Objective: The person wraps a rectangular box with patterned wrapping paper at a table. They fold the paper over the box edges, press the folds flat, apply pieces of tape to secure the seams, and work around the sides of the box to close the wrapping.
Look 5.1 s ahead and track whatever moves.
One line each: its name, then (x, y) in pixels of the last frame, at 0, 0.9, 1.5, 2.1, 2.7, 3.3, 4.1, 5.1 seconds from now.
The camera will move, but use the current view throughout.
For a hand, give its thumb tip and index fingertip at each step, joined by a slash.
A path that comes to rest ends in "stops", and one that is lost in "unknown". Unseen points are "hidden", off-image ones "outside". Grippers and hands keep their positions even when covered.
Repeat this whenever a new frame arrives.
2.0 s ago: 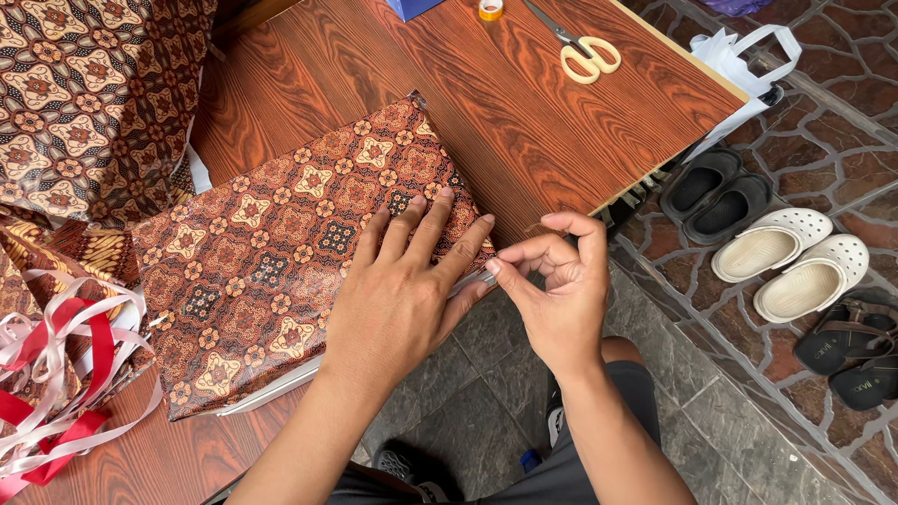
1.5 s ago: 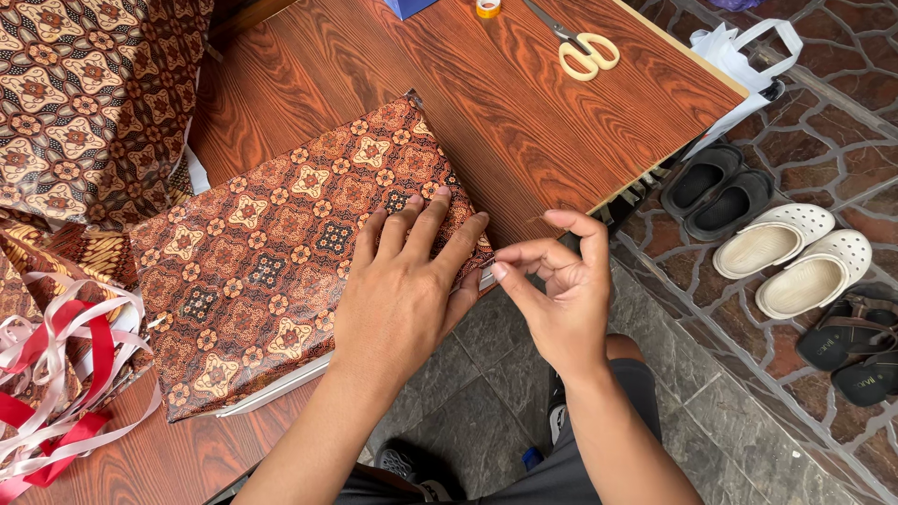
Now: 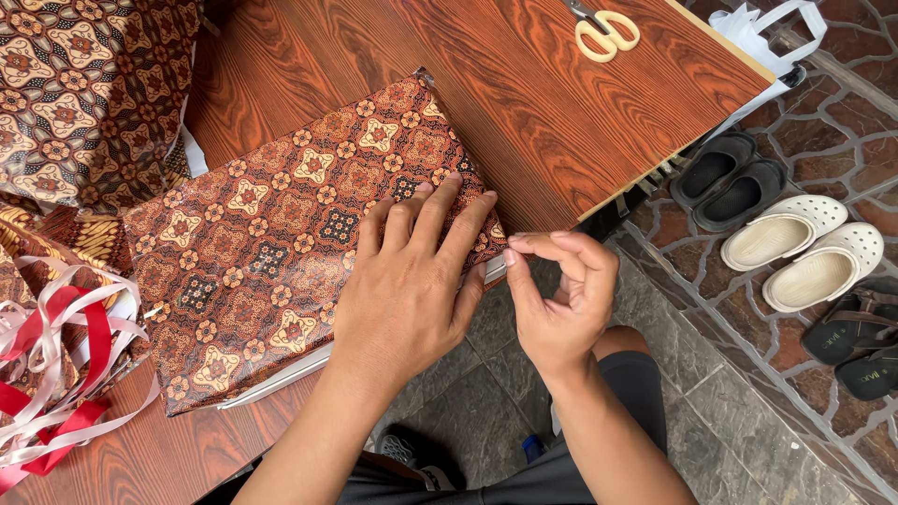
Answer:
piece of clear tape: (539, 234) (548, 233) (539, 235) (557, 214) (537, 218) (539, 224) (550, 207) (565, 197)
left hand: (480, 272)/(483, 189) (482, 273)/(490, 202) (480, 273)/(489, 207) stops
right hand: (509, 252)/(557, 233) (502, 259)/(563, 234) (497, 266)/(553, 238) (502, 265)/(574, 217) (513, 253)/(558, 215) (511, 252)/(557, 220) (505, 258)/(563, 210) (515, 250)/(577, 201)

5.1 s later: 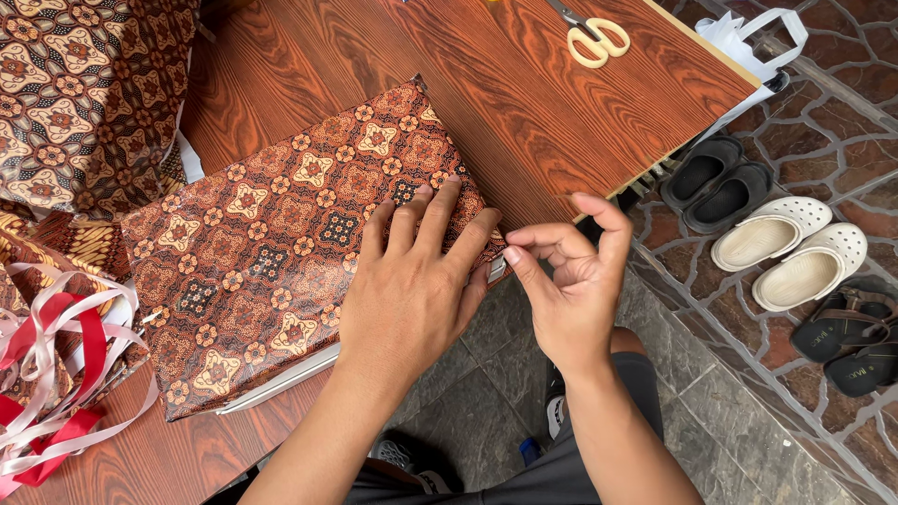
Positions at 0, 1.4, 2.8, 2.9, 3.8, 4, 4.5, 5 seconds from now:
piece of clear tape: (563, 196) (548, 208) hidden hidden hidden hidden hidden hidden
right hand: (513, 249)/(574, 200) (507, 259)/(559, 207) (536, 295)/(529, 290) (527, 291)/(521, 287) (509, 270)/(502, 268) stops

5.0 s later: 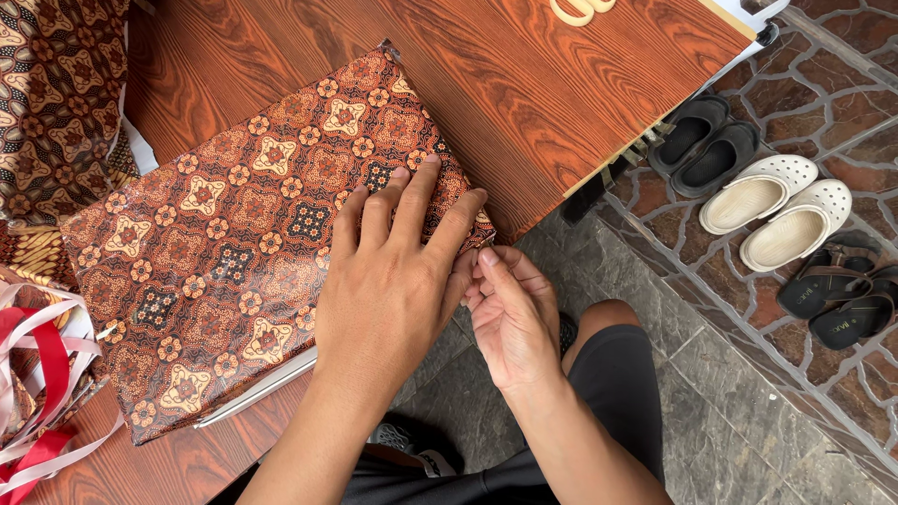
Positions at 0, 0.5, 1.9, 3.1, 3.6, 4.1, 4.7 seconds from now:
left hand: (471, 264)/(472, 191) (470, 270)/(473, 193) (480, 243)/(468, 187) (482, 244)/(468, 187) (479, 244)/(467, 186) (459, 275)/(460, 180) (352, 343)/(352, 313)
right hand: (493, 255)/(485, 256) (492, 253)/(483, 252) (501, 259)/(488, 257) (486, 253)/(476, 258) (480, 252)/(488, 263) (492, 246)/(513, 217) (532, 221)/(528, 209)

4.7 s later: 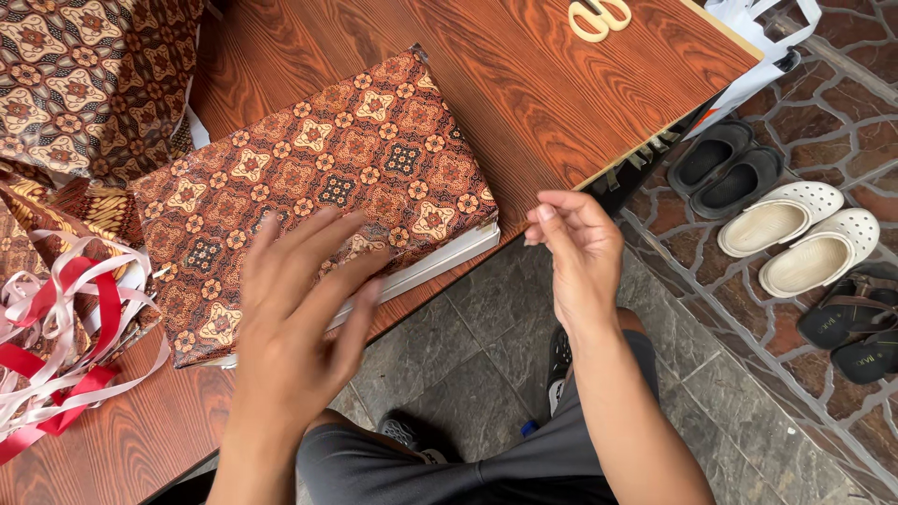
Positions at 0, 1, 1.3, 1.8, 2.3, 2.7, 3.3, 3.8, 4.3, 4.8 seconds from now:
box wrapped in batik paper: (314, 206) (335, 227) (356, 252) (376, 248) (387, 264) (349, 291) (311, 262) (299, 265) (277, 266) (284, 252)
left hand: (373, 290)/(375, 262) (287, 392)/(205, 367) (291, 389)/(207, 365) (436, 426)/(361, 379) (448, 467)/(345, 380) (426, 449)/(313, 403) (340, 431)/(255, 414) (353, 445)/(261, 401) (375, 416)/(351, 331) (433, 358)/(435, 304)
right hand: (543, 208)/(541, 197) (521, 282)/(531, 245) (566, 301)/(547, 279) (544, 287)/(517, 276) (537, 346)/(514, 317) (472, 415)/(465, 389) (449, 355)/(469, 322) (466, 352)/(475, 337) (465, 354)/(470, 343) (454, 355)/(453, 332)

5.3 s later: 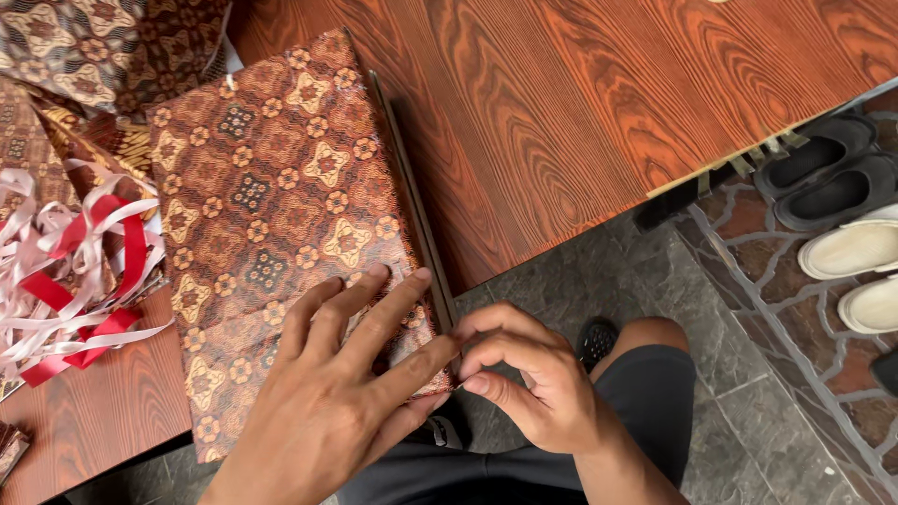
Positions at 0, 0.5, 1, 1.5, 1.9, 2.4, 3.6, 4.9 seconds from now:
box wrapped in batik paper: (297, 245) (314, 232) (320, 224) (316, 231) (317, 234) (314, 239) (310, 244) (317, 239)
left hand: (442, 399)/(451, 342) (447, 394)/(463, 339) (454, 409)/(457, 358) (457, 411)/(462, 342) (460, 410)/(459, 347) (459, 406)/(446, 345) (457, 397)/(452, 350) (438, 415)/(463, 380)
right hand: (468, 382)/(473, 375) (464, 370)/(474, 364) (468, 402)/(475, 356) (482, 391)/(481, 385) (481, 413)/(477, 383) (464, 405)/(462, 379) (464, 375)/(472, 364) (452, 375)/(471, 355)

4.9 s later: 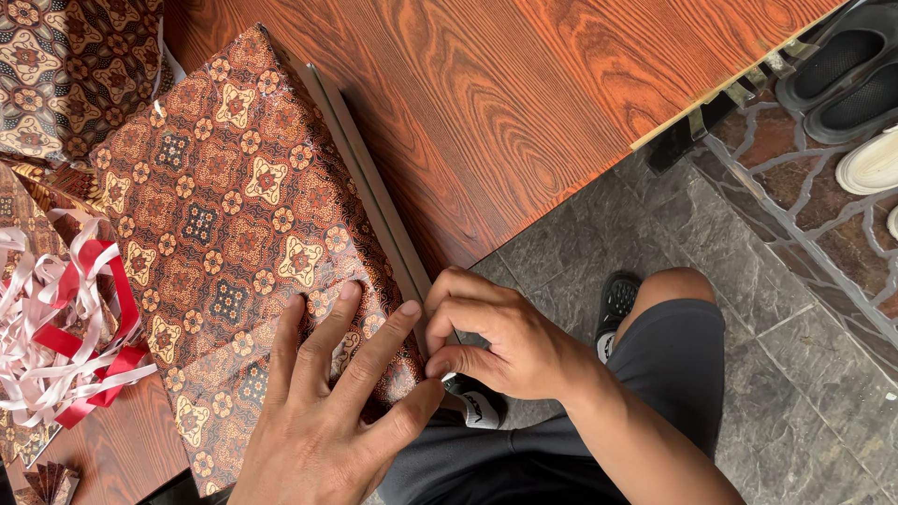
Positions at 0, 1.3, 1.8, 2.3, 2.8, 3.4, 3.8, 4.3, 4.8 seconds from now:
box wrapped in batik paper: (255, 260) (260, 259) (249, 261) (248, 263) (245, 261) (235, 269) (239, 275) (245, 267) (247, 271)
piece of clear tape: (696, 121) (696, 121) (696, 121) (697, 119) (674, 180) (463, 389) (376, 393) (389, 413) (405, 429)
left hand: (412, 422)/(434, 383) (424, 414)/(435, 373) (427, 395)/(425, 375) (435, 396)/(424, 365) (432, 391)/(428, 369) (373, 446)/(364, 428) (377, 446)/(344, 400) (365, 430)/(355, 379) (381, 440)/(366, 381)
right hand: (424, 378)/(445, 353) (468, 388)/(457, 371) (715, 197)/(714, 174) (698, 137)/(688, 137) (751, 210)/(685, 209) (498, 442)/(496, 395) (399, 431)/(405, 386) (404, 446)/(422, 401) (411, 462)/(434, 415)

